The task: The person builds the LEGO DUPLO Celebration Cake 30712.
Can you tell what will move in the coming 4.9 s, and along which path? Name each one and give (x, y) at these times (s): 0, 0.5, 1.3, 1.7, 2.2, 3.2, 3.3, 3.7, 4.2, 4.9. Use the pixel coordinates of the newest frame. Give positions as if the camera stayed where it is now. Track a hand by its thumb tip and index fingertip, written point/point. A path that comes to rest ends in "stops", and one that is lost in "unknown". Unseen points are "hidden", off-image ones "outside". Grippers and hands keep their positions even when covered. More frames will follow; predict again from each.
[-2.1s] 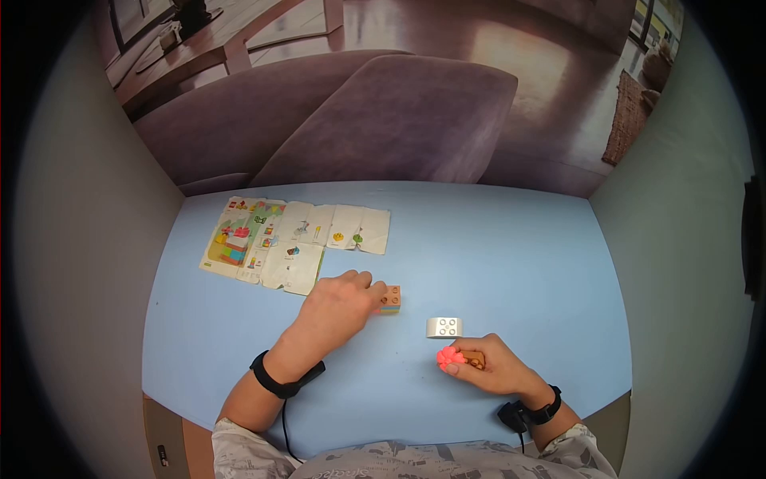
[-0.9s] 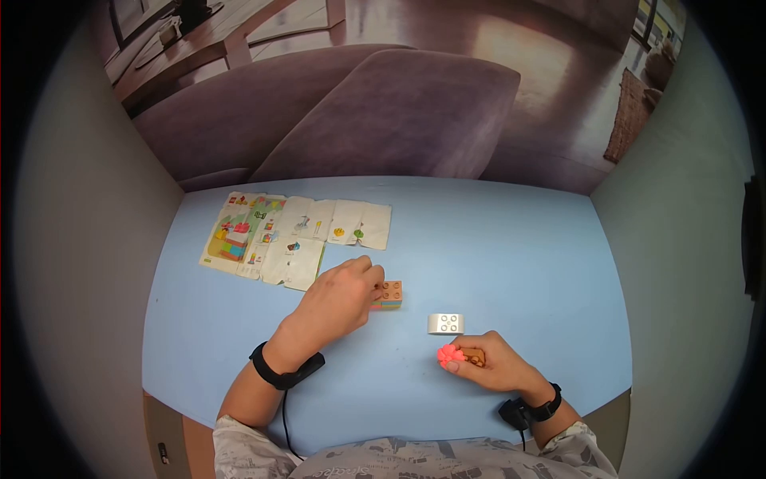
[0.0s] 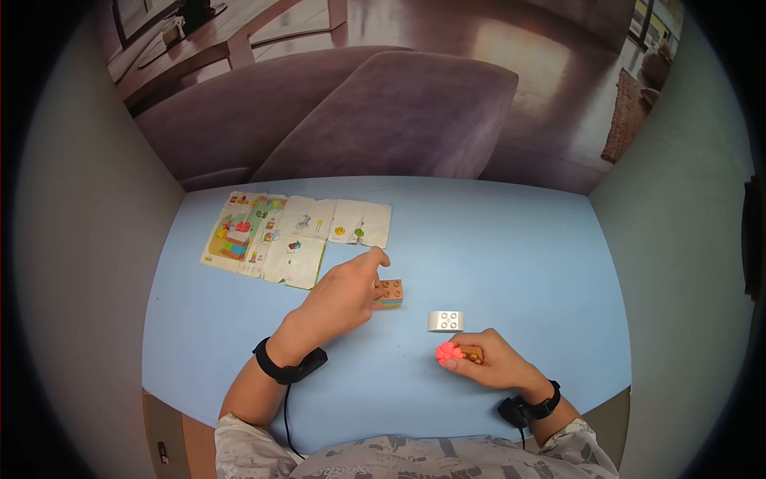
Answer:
pink flower piece: (449, 352) (451, 353) (451, 357) (447, 372) (450, 369) (454, 372) (456, 373) (453, 378) (447, 372) (435, 331)
flat brown brick plate: (473, 353) (475, 354) (474, 358) (470, 370) (473, 344) (463, 349) (466, 346) (477, 306) (452, 321) (472, 325)
left hand: (376, 293)/(382, 267) (372, 298)/(363, 280) (410, 338)/(400, 288) (451, 381)/(444, 358) (449, 380)/(448, 363) (449, 377)/(442, 366) (449, 376)/(442, 367) (445, 383)/(442, 374) (441, 377)/(438, 367) (434, 342)/(446, 317)
right hand: (443, 364)/(446, 362) (445, 364)/(448, 361) (443, 369)/(444, 363) (442, 388)/(438, 374) (460, 348)/(444, 347) (456, 351)/(436, 349) (458, 347)/(440, 342) (454, 318)/(471, 278) (434, 338)/(449, 309) (439, 340)/(453, 312)

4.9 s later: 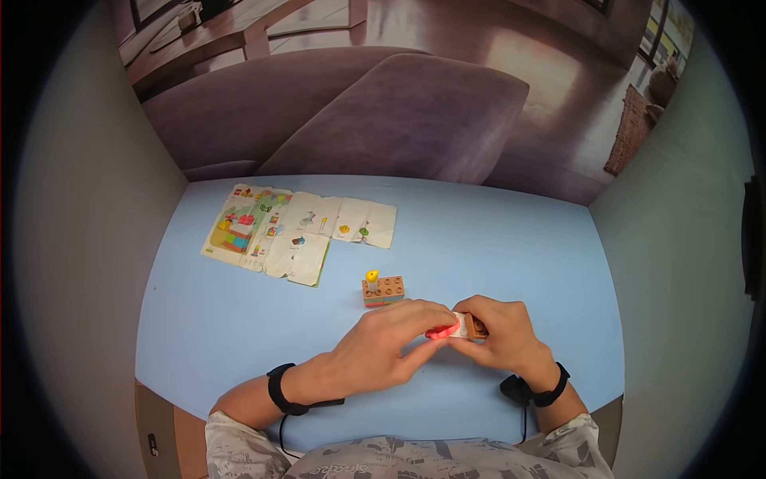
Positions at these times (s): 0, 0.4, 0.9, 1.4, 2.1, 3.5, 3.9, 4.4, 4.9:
pink flower piece: (442, 331) (439, 332) (442, 336) (448, 336) (449, 342) (451, 351) (456, 357) (455, 347) (452, 337)
flat brown brick plate: (475, 327) (476, 328) (473, 333) (474, 336) (484, 345) (497, 353) (500, 351) (498, 360) (491, 353)
white rounded brick: (457, 325) (456, 325) (456, 328) (458, 328) (465, 339) (469, 341) (472, 343) (464, 329) (463, 325)
left hand: (440, 342)/(453, 317) (435, 342)/(449, 321) (434, 347)/(451, 323) (443, 353)/(450, 328) (446, 359)/(454, 333) (445, 371)/(454, 344) (446, 373)/(454, 348) (443, 364)/(448, 345) (443, 347)/(448, 321)
right hand: (442, 340)/(458, 314) (437, 337)/(453, 311) (436, 343)/(450, 315) (436, 344)/(450, 318) (441, 351)/(455, 323) (442, 368)/(464, 330) (442, 378)/(462, 331) (444, 370)/(457, 331) (443, 358)/(456, 327)

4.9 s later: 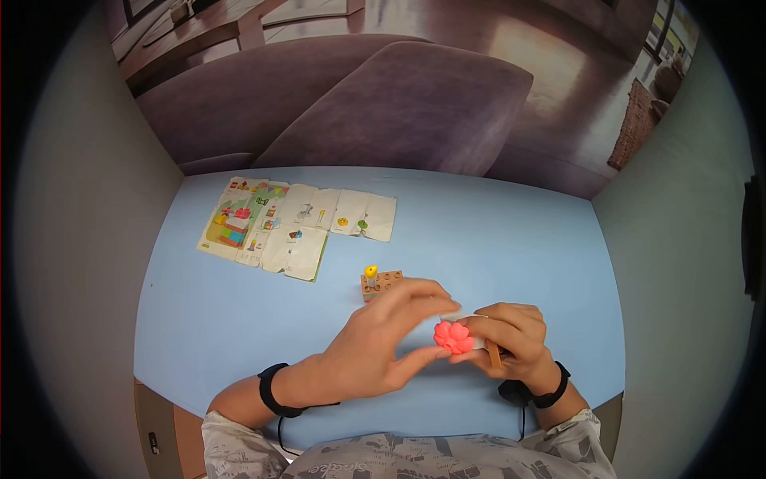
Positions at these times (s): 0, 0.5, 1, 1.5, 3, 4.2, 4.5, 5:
pink flower piece: (454, 336) (451, 342) (444, 336) (446, 340) (456, 359) (453, 359) (463, 370) (464, 375)
flat brown brick plate: (494, 353) (493, 343) (496, 341) (502, 341) (504, 353) (519, 332) (506, 341) (506, 348)
white rounded brick: (466, 326) (468, 331) (469, 331) (473, 329) (474, 340) (479, 345) (486, 353) (489, 359)
left hand: (445, 347)/(451, 320) (441, 352)/(453, 329) (444, 352)/(447, 323) (443, 354)/(447, 327) (442, 367)/(448, 350) (448, 383)/(466, 326) (453, 389)/(473, 343) (459, 395)/(474, 354)
right hand: (444, 358)/(458, 326) (449, 347)/(459, 314) (451, 344)/(465, 313) (455, 342)/(472, 312) (457, 351)/(472, 326) (515, 353)/(480, 305) (511, 373)/(463, 320) (525, 385)/(468, 341)

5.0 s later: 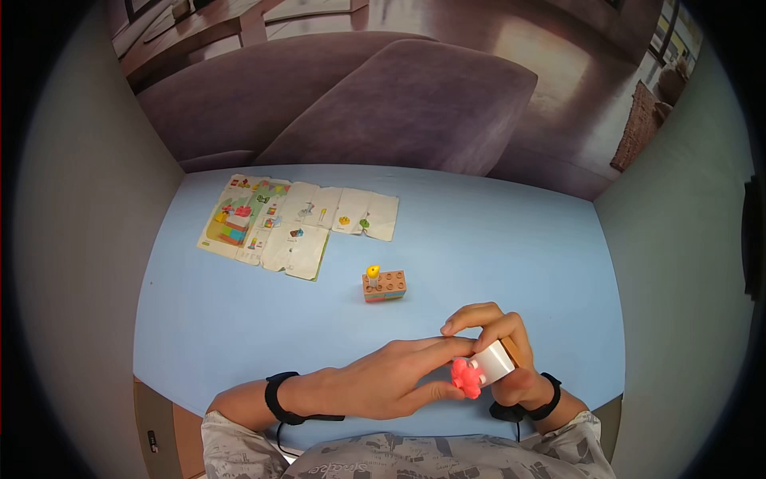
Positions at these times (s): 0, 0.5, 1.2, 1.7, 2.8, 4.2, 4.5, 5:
pink flower piece: (467, 377) (462, 375) (456, 369) (460, 372) (457, 347) stops
flat brown brick plate: (510, 351) (510, 351) (506, 351) (507, 354) (469, 313) stops
white rounded brick: (492, 362) (490, 360) (483, 358) (484, 359) (469, 326) stops
left hand: (462, 397)/(477, 356) (462, 398)/(478, 347) (454, 395)/(473, 352) (451, 398)/(473, 341) (438, 359)/(454, 331) (441, 354)/(440, 338) (443, 354)/(434, 339) (442, 356)/(439, 335)
right hand: (528, 388)/(472, 343) (520, 384)/(469, 330) (478, 404)/(467, 334) (470, 397)/(471, 339) (459, 342)/(456, 305) (464, 340)/(471, 303) (462, 344)/(469, 306) (440, 369)/(466, 309)

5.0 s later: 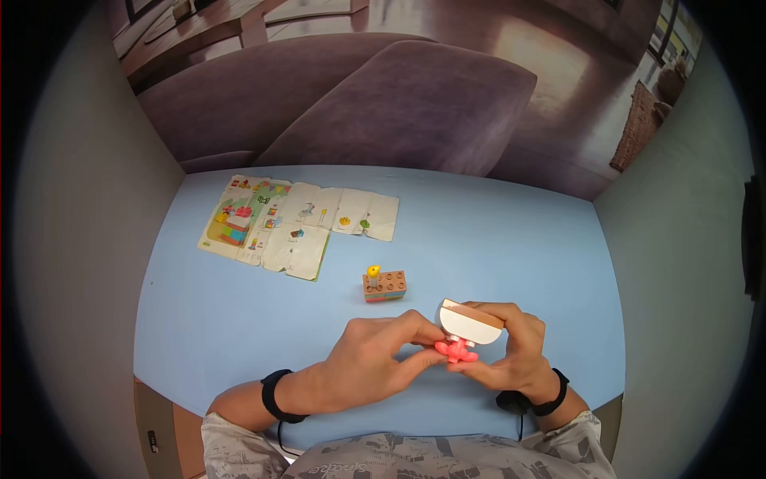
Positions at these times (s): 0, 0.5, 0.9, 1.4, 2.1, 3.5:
pink flower piece: (456, 351) (461, 353) (464, 364) (464, 380) (466, 390) (438, 317)
flat brown brick plate: (473, 314) (475, 313) (474, 324) (467, 339) (469, 350) hidden
white rounded brick: (469, 327) (471, 328) (472, 340) (467, 354) (469, 365) (430, 311)
left hand: (442, 356)/(439, 335) (445, 357)/(446, 293) (444, 370)/(453, 311) (441, 370)/(453, 334) (441, 379)/(449, 345) (380, 304)/(384, 266)
right hand: (440, 369)/(467, 309) (447, 366)/(470, 310) (449, 375)/(468, 321) (450, 391)/(461, 336) (453, 398)/(459, 345) (434, 328)/(443, 307)

